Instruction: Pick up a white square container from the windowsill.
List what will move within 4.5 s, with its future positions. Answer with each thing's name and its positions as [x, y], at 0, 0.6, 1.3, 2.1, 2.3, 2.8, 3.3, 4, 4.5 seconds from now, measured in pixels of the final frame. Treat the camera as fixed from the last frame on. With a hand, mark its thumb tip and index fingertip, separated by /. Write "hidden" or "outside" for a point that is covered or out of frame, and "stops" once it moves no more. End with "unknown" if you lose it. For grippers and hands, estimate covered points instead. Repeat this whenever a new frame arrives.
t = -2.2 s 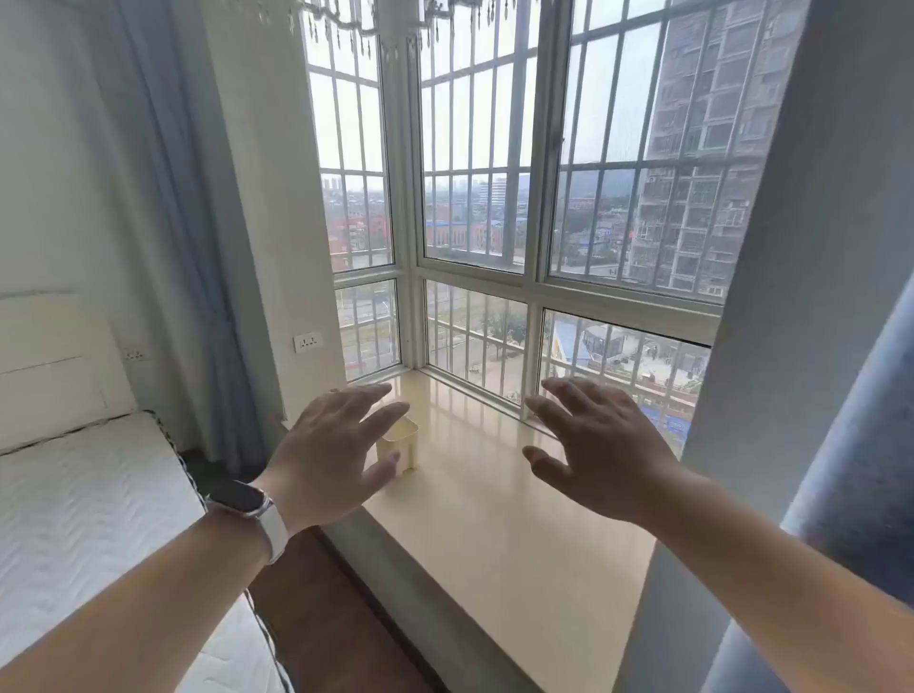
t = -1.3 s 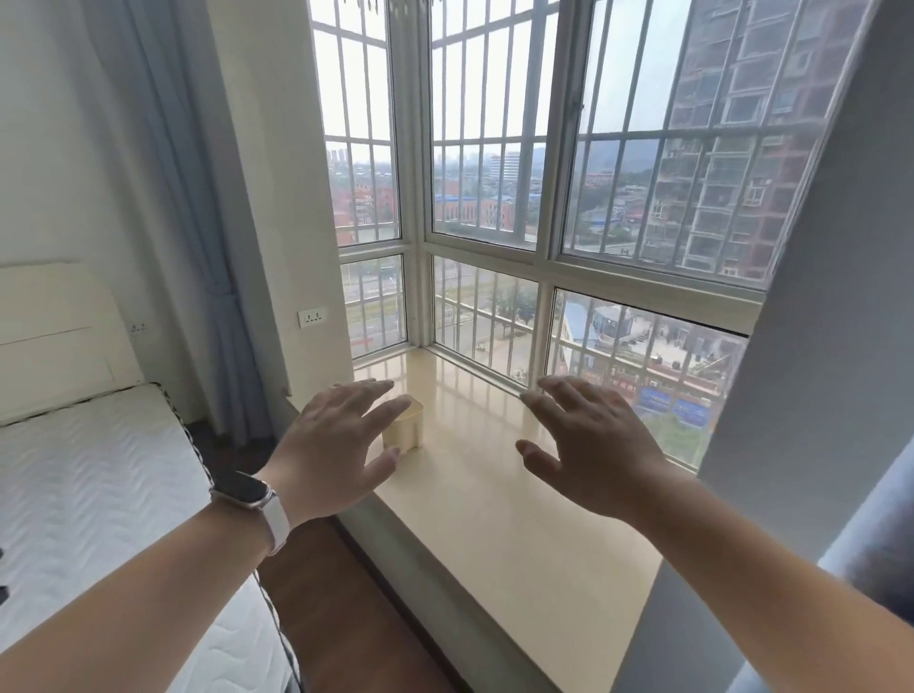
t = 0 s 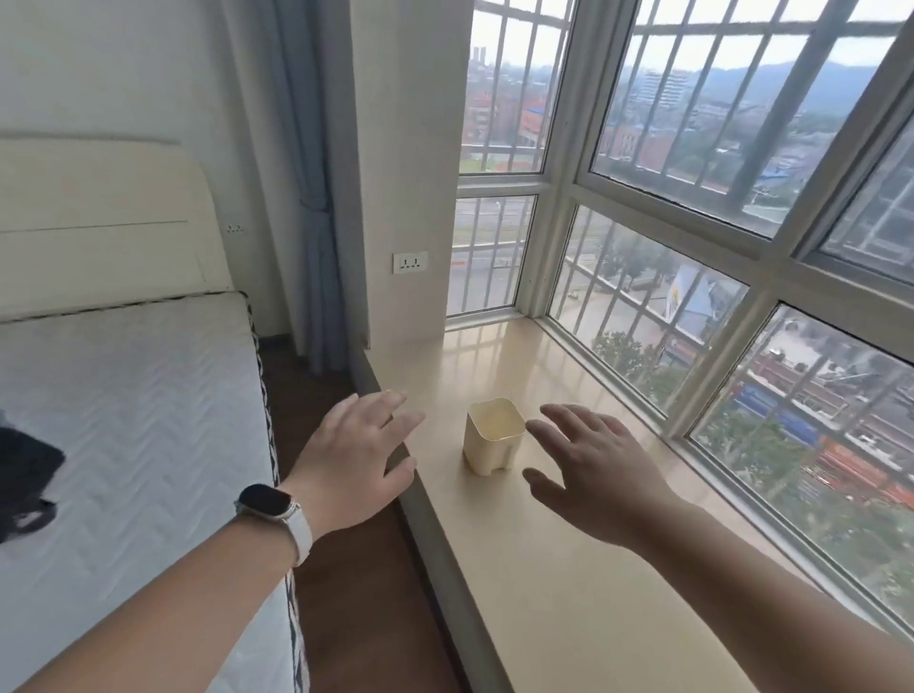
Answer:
white square container: [494, 434] [494, 434] [494, 434] [494, 434] [494, 434] [494, 434] [494, 434] [498, 436] [515, 420]
left hand: [407, 464]/[410, 428] [447, 384]/[442, 362] [400, 335]/[406, 329] [425, 335]/[435, 336] [451, 351]/[462, 345] [479, 374]/[487, 374] [470, 411]/[466, 411] [480, 432]/[485, 406] [489, 415]/[512, 382]
right hand: [531, 474]/[539, 436] [528, 394]/[530, 376] [473, 349]/[485, 346] [473, 354]/[488, 347] [490, 370]/[505, 365] [520, 408]/[533, 411] [519, 419]/[536, 422] [512, 430]/[523, 432] [515, 417]/[532, 410]

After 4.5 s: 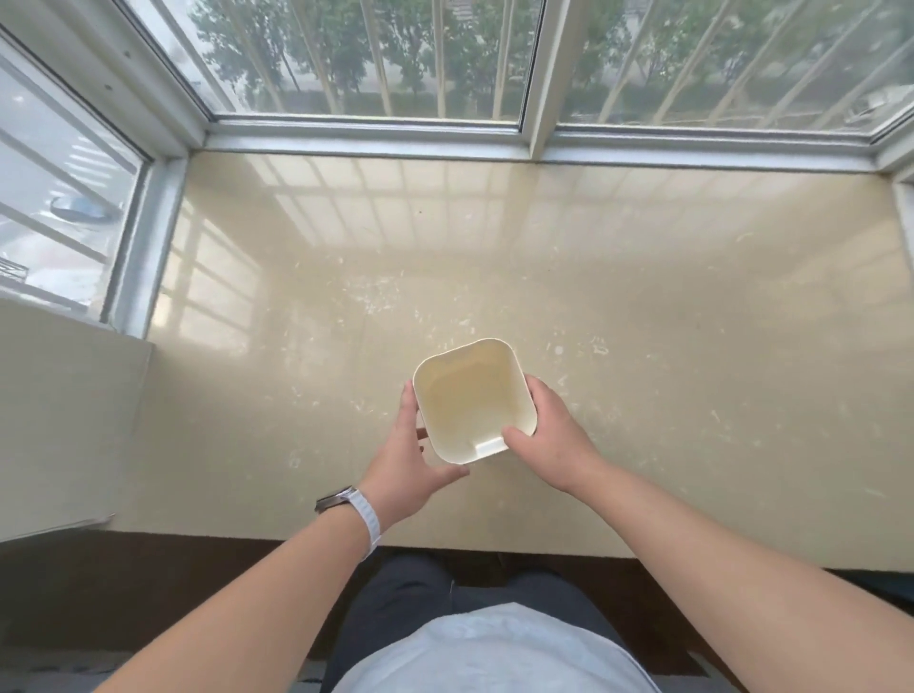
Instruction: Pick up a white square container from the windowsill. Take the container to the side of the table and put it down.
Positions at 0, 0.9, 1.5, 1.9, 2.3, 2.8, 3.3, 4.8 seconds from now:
white square container: [474, 400] [643, 450] outside outside outside outside outside outside
left hand: [470, 466]/[414, 371] [555, 530]/[563, 389] outside outside outside outside outside unknown
right hand: [507, 429]/[502, 383] [654, 568]/[720, 526] outside outside outside outside outside unknown

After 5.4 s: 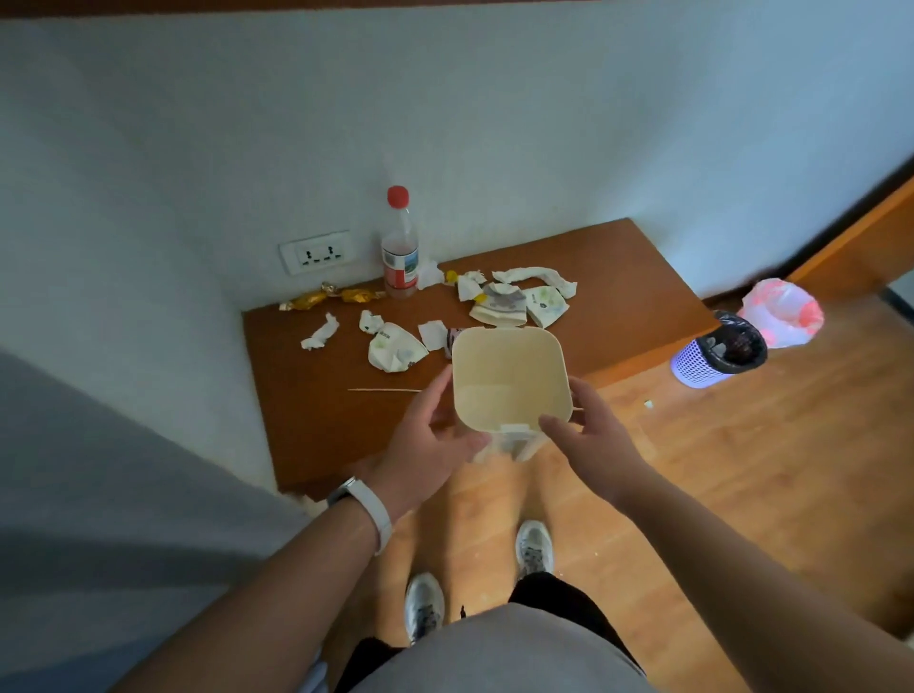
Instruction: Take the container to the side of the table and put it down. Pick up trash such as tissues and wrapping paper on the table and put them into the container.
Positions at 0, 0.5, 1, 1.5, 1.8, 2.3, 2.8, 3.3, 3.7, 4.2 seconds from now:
white square container: [510, 384] [564, 340] [595, 307] [574, 302] [571, 302] [570, 299] [566, 291] [539, 274] [525, 270] [525, 258]
left hand: [493, 432]/[457, 361] [550, 382]/[514, 327] [594, 341]/[549, 302] [558, 328]/[532, 323] [580, 356]/[573, 356] [571, 332]/[567, 337] [550, 320]/[549, 319] [518, 297]/[516, 299] [508, 291]/[508, 293] [512, 278]/[516, 277]
right hand: [544, 417]/[550, 376] [595, 365]/[596, 331] [625, 331]/[619, 304] [603, 328]/[603, 304] [608, 314]/[607, 291] [596, 289]/[588, 263] [602, 297]/[596, 267] [582, 283]/[576, 253] [575, 278]/[564, 260] [554, 283]/[543, 267]

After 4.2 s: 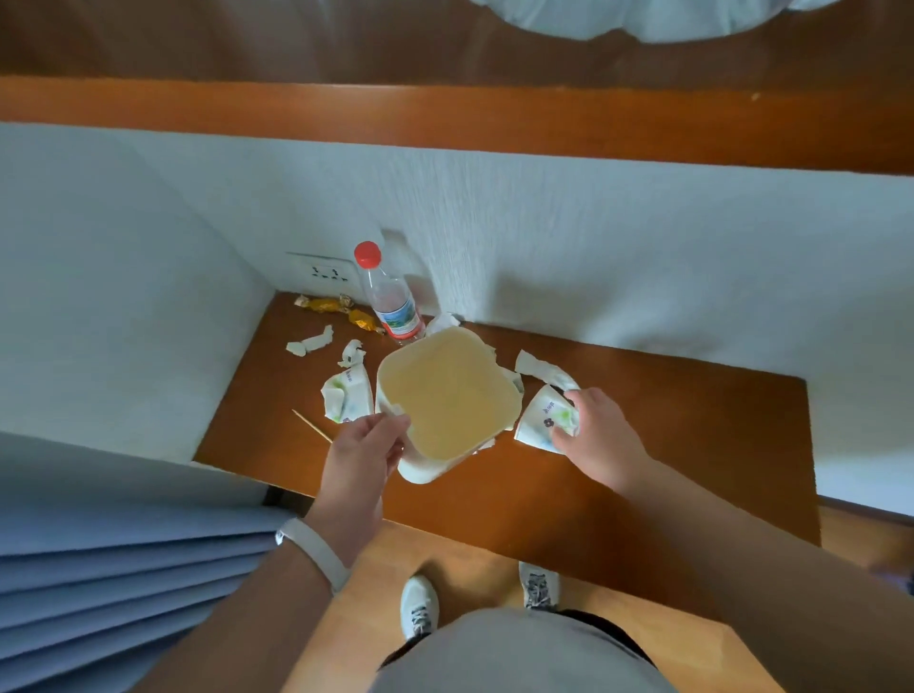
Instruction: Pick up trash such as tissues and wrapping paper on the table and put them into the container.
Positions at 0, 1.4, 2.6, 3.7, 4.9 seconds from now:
white square container: [446, 399] [443, 395] [449, 396] [461, 410] [358, 419]
flattened flower-print paper cup: [547, 420] [491, 360] [460, 412] [474, 424] hidden
long white tissue strip: [546, 372] [546, 372] [540, 360] [486, 390] [397, 413]
left hand: [403, 418]/[408, 420] [407, 414]/[415, 419] [411, 415]/[413, 420] [430, 423]/[429, 428] [326, 443]/[333, 452]
right hand: [555, 425]/[567, 394] [514, 370]/[528, 368] [566, 400]/[562, 384] [491, 397]/[515, 399] [491, 402]/[500, 368]

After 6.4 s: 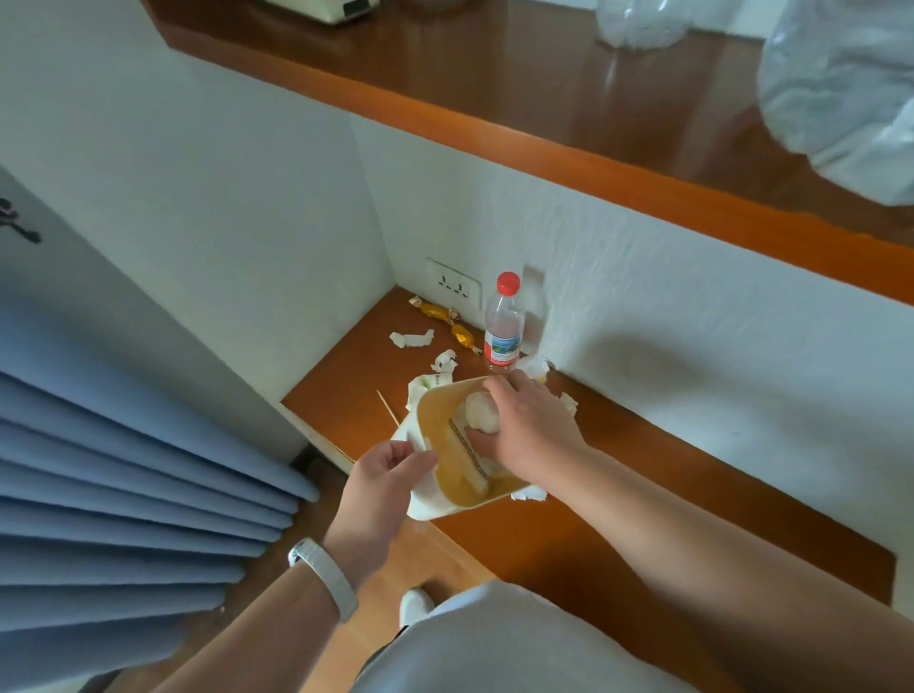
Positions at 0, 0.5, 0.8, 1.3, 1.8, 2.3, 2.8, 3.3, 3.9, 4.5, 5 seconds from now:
white square container: [457, 446] [427, 422] [422, 424] [425, 424] [419, 421] [385, 408] [373, 396] [377, 383] [374, 388] [356, 405] [358, 397]
long white tissue strip: hidden [467, 434] [462, 434] [465, 439] [454, 441] [418, 428] [412, 415] [412, 399] [409, 404] [399, 409] [391, 412]
crushed gray-print paper cup: [476, 433] [419, 426] [416, 425] [418, 425] [413, 419] [382, 408] [373, 396] [375, 382] [369, 386] [363, 387] [357, 388]
crumpled white tissue: [530, 493] [530, 493] [524, 482] [524, 467] [470, 411] hidden hidden hidden hidden hidden hidden
pink printed wrapper: hidden [490, 472] [490, 472] [490, 472] [490, 472] [490, 472] [490, 472] [490, 468] [484, 387] [375, 397] [362, 421]
left hand: [433, 448]/[431, 460] [396, 427]/[396, 443] [392, 434]/[390, 448] [387, 437]/[389, 445] [386, 426]/[387, 436] [353, 412]/[357, 419] [338, 401]/[345, 409] [344, 393]/[348, 398] [339, 394]/[345, 403] [330, 408]/[332, 414] [323, 404]/[329, 410]
right hand: [463, 428]/[483, 384] [530, 417]/[536, 402] [524, 474]/[524, 441] [528, 461]/[526, 450] [471, 400]/[469, 397] [418, 425]/[414, 411] [486, 461]/[501, 430] [500, 457]/[500, 460] [486, 387]/[485, 388] [369, 386]/[367, 377] [467, 382]/[469, 369]

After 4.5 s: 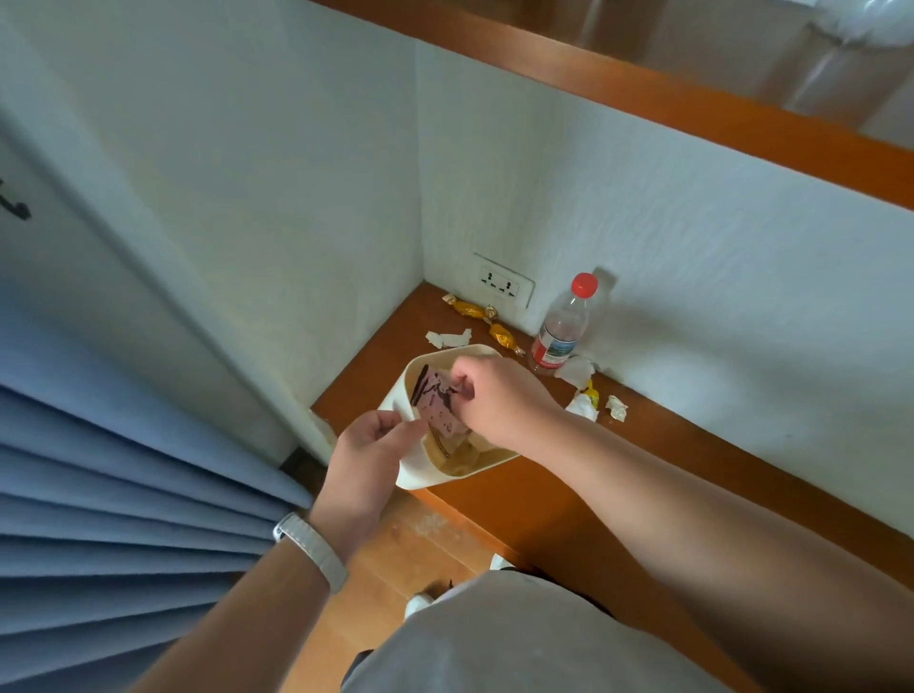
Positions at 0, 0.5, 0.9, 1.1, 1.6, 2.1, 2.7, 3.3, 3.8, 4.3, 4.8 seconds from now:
white square container: [446, 417] [442, 408] [466, 395] [479, 389] [487, 393] [466, 407] [506, 387] [505, 408] [523, 407] [517, 417] [517, 429]
long white tissue strip: [491, 421] [481, 424] [503, 411] [515, 407] [526, 414] [534, 410] [544, 405] [546, 424] [565, 426] [561, 436] [557, 447]
crushed gray-print paper cup: [448, 397] [440, 398] [467, 384] [479, 379] [487, 382] [473, 394] [506, 376] [505, 396] [524, 394] [521, 406] [513, 419]
pink printed wrapper: [438, 404] [424, 431] [441, 435] [453, 430] [459, 428] [449, 435] [471, 418] [463, 431] [483, 424] [485, 432] [480, 458]
white tissue piece: [581, 407] [577, 409] [574, 410] [572, 415] [568, 371] [491, 439] [502, 429] [500, 447] [516, 446] [515, 454] [522, 477]
small white paper scrap: [617, 409] [617, 409] [617, 409] [617, 409] [617, 409] [617, 409] [615, 412] [613, 415] [602, 371] [540, 440] hidden
left hand: [419, 421]/[418, 428] [410, 417]/[405, 422] [435, 404]/[432, 410] [450, 398]/[442, 407] [452, 402]/[447, 409] [441, 413]/[434, 419] [477, 392]/[468, 400] [470, 418]/[469, 426] [489, 413]/[486, 421] [494, 421]/[484, 427] [486, 438]/[477, 447]
right hand: [456, 396]/[451, 385] [543, 389]/[540, 375] [574, 430]/[578, 405] [578, 421]/[577, 409] [569, 374]/[564, 363] [501, 437]/[488, 428] [601, 391]/[598, 369] [614, 420]/[613, 414] [598, 374]/[589, 362] [547, 453]/[531, 428] [579, 388]/[572, 372]

